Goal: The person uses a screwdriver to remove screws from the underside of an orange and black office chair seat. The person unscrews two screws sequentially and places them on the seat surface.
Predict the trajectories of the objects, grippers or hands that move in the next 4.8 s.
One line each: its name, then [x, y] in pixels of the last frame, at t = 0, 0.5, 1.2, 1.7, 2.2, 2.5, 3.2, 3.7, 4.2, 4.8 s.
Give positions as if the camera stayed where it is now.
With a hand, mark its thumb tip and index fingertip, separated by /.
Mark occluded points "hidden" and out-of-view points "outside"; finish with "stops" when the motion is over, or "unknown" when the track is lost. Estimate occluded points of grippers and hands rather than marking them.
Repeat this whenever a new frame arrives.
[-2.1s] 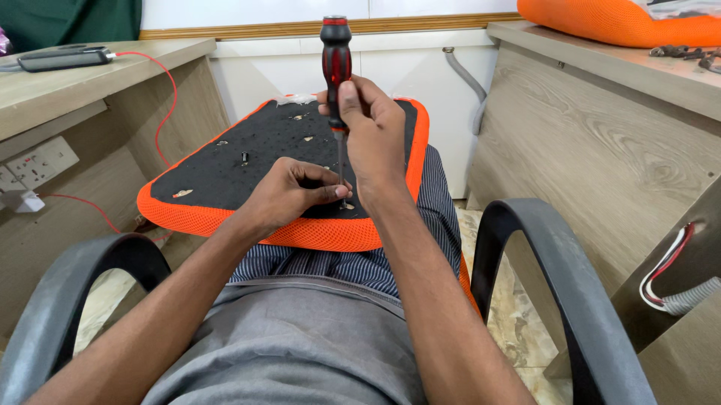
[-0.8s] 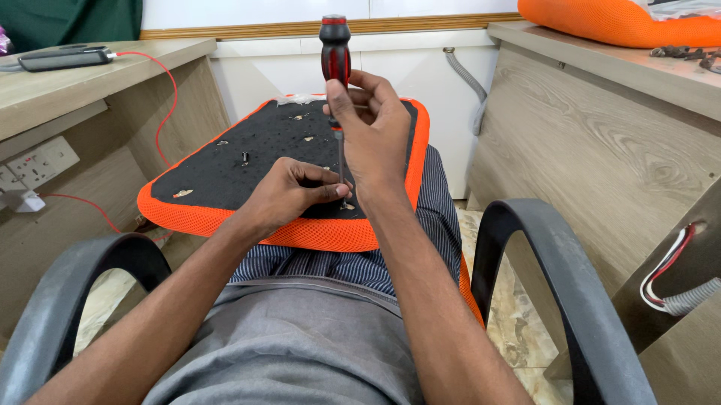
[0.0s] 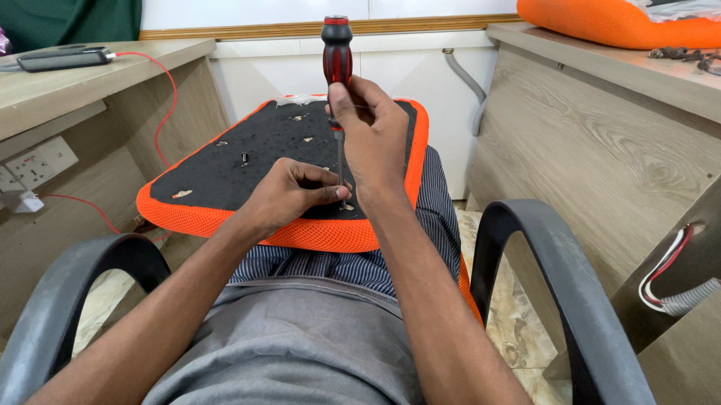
right hand: [335, 87]/[333, 79] [349, 84]/[331, 82] [337, 89]/[334, 88] [346, 81]/[331, 80] [350, 79]/[330, 83] [337, 87]/[334, 88] [346, 78]/[337, 79] [338, 86]/[336, 77] [333, 82]/[332, 80] [340, 81]/[329, 76]

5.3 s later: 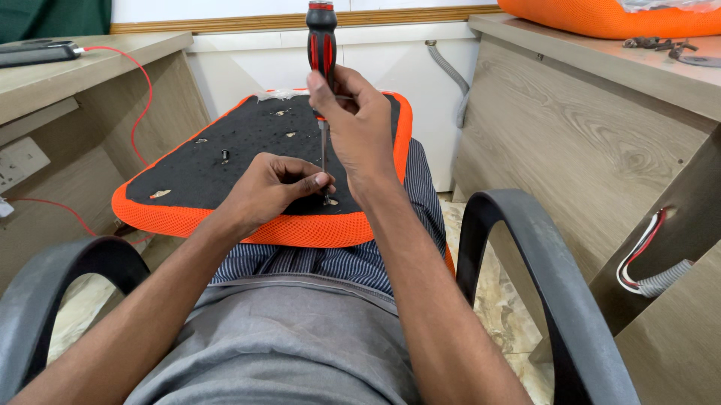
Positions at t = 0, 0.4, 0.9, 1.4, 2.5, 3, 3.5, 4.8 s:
left hand: [325, 178]/[332, 183] [325, 198]/[331, 186] stops

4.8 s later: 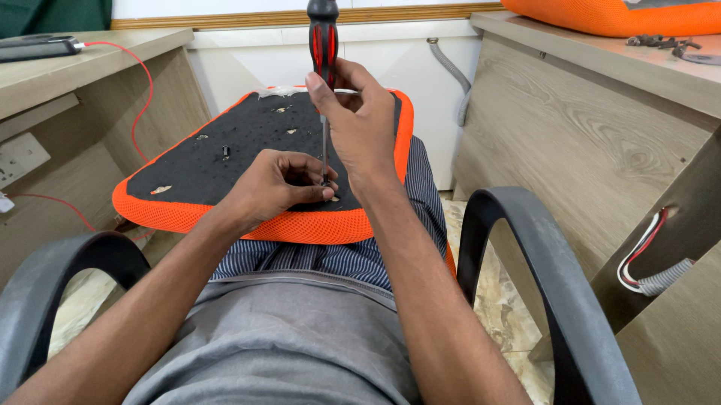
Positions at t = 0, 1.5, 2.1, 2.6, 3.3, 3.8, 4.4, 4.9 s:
red and black screwdriver: [323, 70] [320, 72] [332, 71] [314, 71] [319, 70] [329, 69] stops
right hand: [312, 79]/[319, 67] [329, 72]/[309, 63] [320, 69]/[320, 65] [305, 82]/[310, 67] [320, 74]/[311, 61] [336, 67]/[318, 66] [330, 72]/[328, 69] [318, 73]/[322, 64]

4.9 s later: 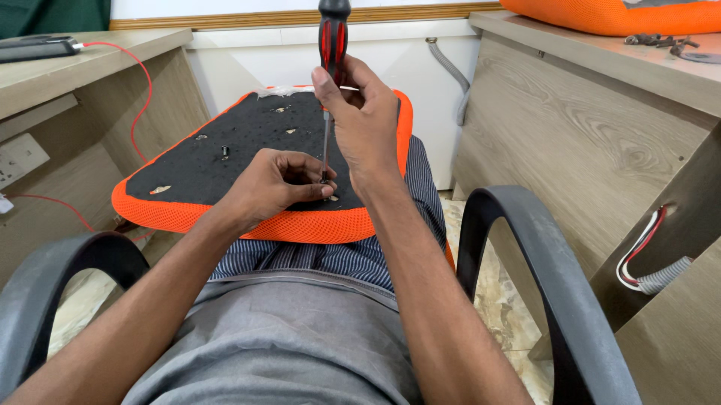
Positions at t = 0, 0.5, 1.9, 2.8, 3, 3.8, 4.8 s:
red and black screwdriver: [331, 66] [325, 70] [321, 66] stops
right hand: [317, 72]/[321, 62] [308, 76]/[313, 70] [321, 79]/[317, 67] [317, 85]/[320, 67] [317, 86]/[323, 65] [307, 96]/[315, 81] [310, 89]/[318, 74]

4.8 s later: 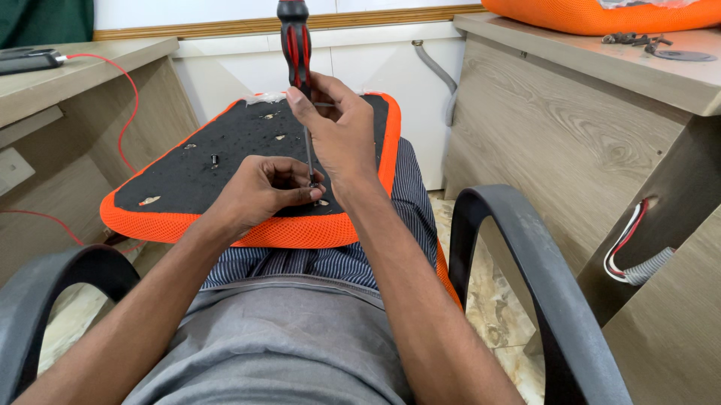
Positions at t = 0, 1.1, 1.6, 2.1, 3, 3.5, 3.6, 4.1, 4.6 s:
red and black screwdriver: [300, 70] [312, 66] [313, 70] [306, 68] [303, 67] [314, 68] [312, 67] [303, 67] [298, 66]
left hand: [318, 193]/[321, 183] [316, 194]/[319, 183] [317, 196]/[320, 183] [317, 196]/[320, 183] [317, 194]/[320, 184] [317, 195]/[319, 186] [316, 195]/[319, 186] [316, 194]/[318, 188] [315, 196]/[311, 196]
right hand: [291, 94]/[299, 78] [308, 87]/[311, 75] [305, 89]/[303, 81] [302, 88]/[302, 79] [298, 86]/[298, 82] [305, 87]/[306, 83] [304, 90]/[304, 84] [292, 93]/[298, 80] [293, 91]/[294, 76]

